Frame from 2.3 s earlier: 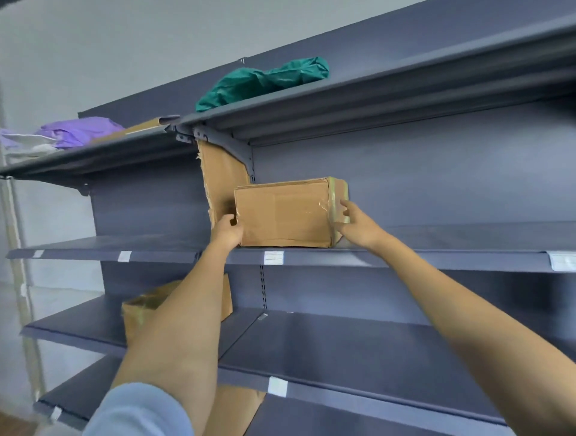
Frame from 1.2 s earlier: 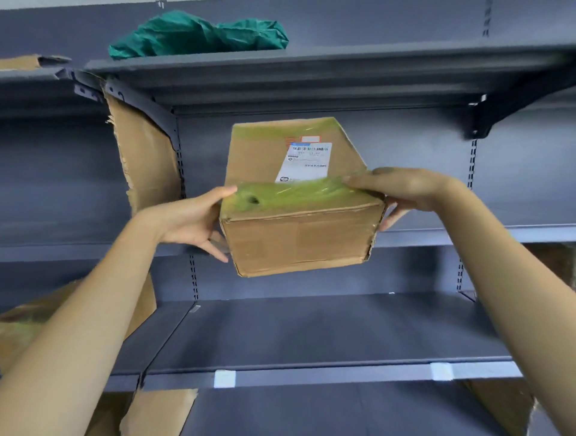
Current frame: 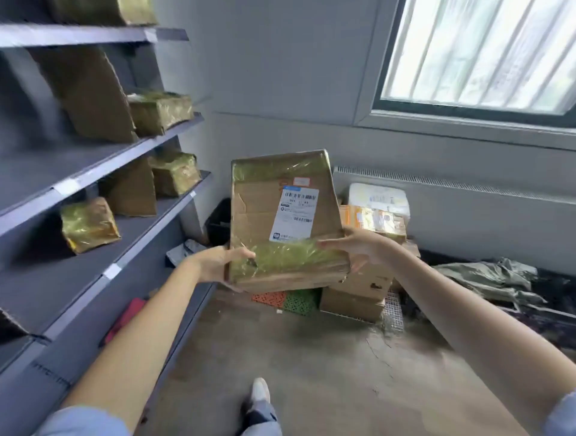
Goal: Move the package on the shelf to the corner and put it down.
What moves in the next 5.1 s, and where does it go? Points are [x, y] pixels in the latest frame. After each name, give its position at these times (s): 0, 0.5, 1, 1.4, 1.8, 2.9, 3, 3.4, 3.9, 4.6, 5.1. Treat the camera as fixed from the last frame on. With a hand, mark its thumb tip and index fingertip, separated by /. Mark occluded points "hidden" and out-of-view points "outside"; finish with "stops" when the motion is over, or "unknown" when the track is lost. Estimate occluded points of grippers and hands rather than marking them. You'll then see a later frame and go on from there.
cardboard box with yellow tape and blue-white label: [286, 223] [302, 191] [309, 187] [297, 172] [308, 179] [327, 181] stops
taped cardboard box with green print: [160, 111] [160, 111] [160, 111] [160, 111] [160, 111] [160, 111] [160, 111] [160, 111] [160, 111] [142, 124] [168, 120]
left hand: [259, 258]/[259, 257] [280, 201]/[280, 206] [295, 186]/[292, 198] [298, 189]/[286, 189] [312, 190]/[298, 194] [280, 181]/[278, 188] [269, 182]/[267, 188] [196, 173]/[191, 176] [164, 123]/[158, 128] [155, 106]/[146, 113] [177, 113]/[173, 124]
right hand: [315, 246]/[322, 230] [316, 191]/[330, 193] [325, 182]/[328, 185] [319, 161]/[315, 164] [324, 168]/[322, 171] [299, 167]/[297, 171] [288, 167]/[285, 172] [220, 148]/[214, 142] [193, 118]/[201, 109] [185, 98]/[187, 106] [206, 98]/[211, 112]

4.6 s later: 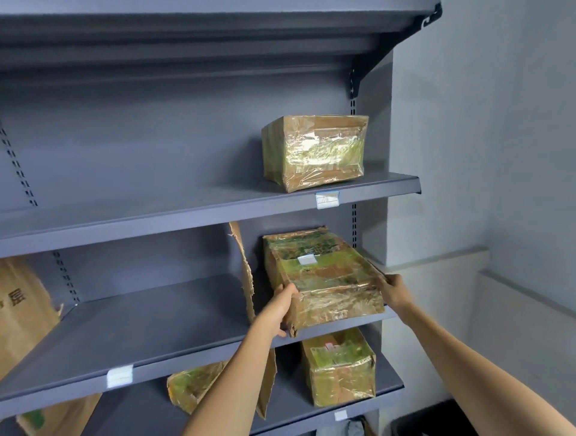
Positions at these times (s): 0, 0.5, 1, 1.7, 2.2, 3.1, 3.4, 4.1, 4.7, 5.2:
taped cardboard box with green print: [324, 277] [336, 304] outside hidden hidden hidden hidden hidden hidden hidden
taped cardboard box with red-white label: [339, 366] [339, 366] [339, 366] [339, 366] [339, 366] [339, 366] [339, 366] [339, 366] [342, 371] [371, 414]
left hand: [296, 291]/[291, 289] [297, 327]/[297, 334] outside unknown
right hand: [375, 276]/[380, 284] [394, 303]/[400, 328] outside unknown

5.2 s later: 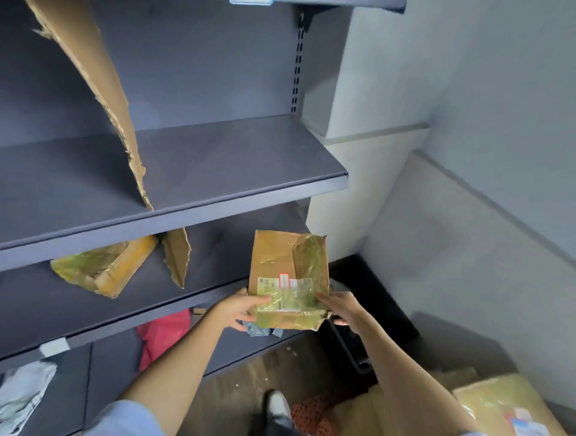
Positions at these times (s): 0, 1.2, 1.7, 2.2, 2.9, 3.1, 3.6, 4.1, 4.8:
taped cardboard box with red-white label: [289, 280] outside outside outside outside outside outside outside outside
small yellow-taped cardboard box: [104, 265] [104, 265] [104, 265] [104, 265] [104, 265] [95, 279] [106, 308] outside hidden
left hand: [274, 298]/[260, 292] outside outside outside [49, 285]/[51, 279] [64, 270]/[64, 267] [78, 340]/[81, 338] outside outside
right hand: [316, 294]/[317, 299] outside outside outside [101, 317]/[120, 300] [93, 302]/[116, 278] [118, 337]/[134, 335] outside unknown

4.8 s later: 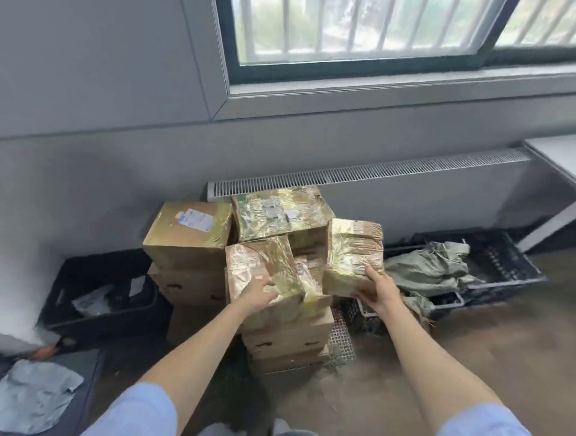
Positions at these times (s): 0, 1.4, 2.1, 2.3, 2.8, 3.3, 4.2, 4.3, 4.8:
taped cardboard box with red-white label: [264, 277] hidden hidden hidden hidden hidden [285, 297] stops
small yellow-taped cardboard box: [353, 257] hidden hidden hidden hidden hidden [269, 236] hidden hidden
cardboard box wrapped in glossy yellow tape: hidden hidden hidden hidden hidden hidden [133, 223] [150, 216] [184, 198]
left hand: [280, 288]/[276, 281] outside unknown
right hand: [362, 268]/[368, 270] [1, 194]/[13, 162] unknown

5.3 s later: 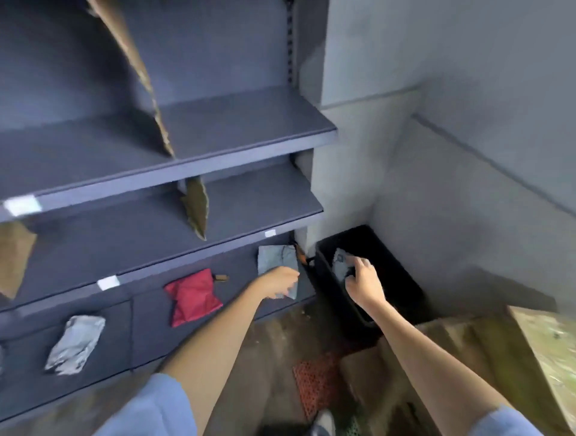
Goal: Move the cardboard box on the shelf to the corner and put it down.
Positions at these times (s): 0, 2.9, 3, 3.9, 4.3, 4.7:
right hand: [353, 278]/[348, 259] outside outside unknown

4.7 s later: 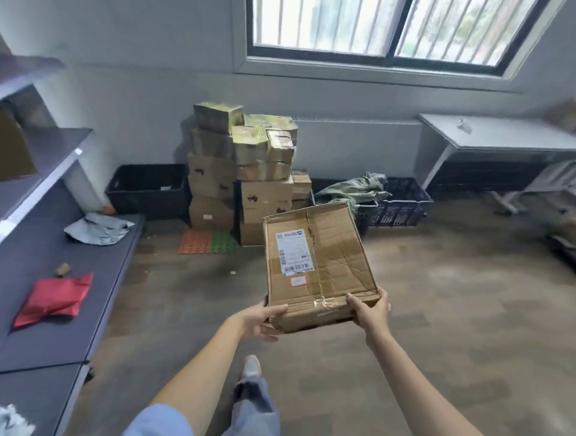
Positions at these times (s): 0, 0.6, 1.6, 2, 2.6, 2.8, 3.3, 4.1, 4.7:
flat brown cardboard box with shipping label: [320, 266] [284, 123] [280, 89] [275, 92] [253, 92] hidden hidden hidden hidden
left hand: [287, 309]/[283, 305] [259, 150]/[252, 147] [285, 105]/[282, 108] [265, 117]/[263, 124] [198, 156]/[196, 162] [168, 210]/[165, 221] [196, 404]/[197, 415] unknown
right hand: [345, 296]/[369, 288] [300, 159]/[307, 158] [285, 109]/[291, 120] [292, 105]/[296, 100] [210, 144]/[200, 145] [178, 186]/[175, 195] [129, 339]/[141, 333] outside unknown

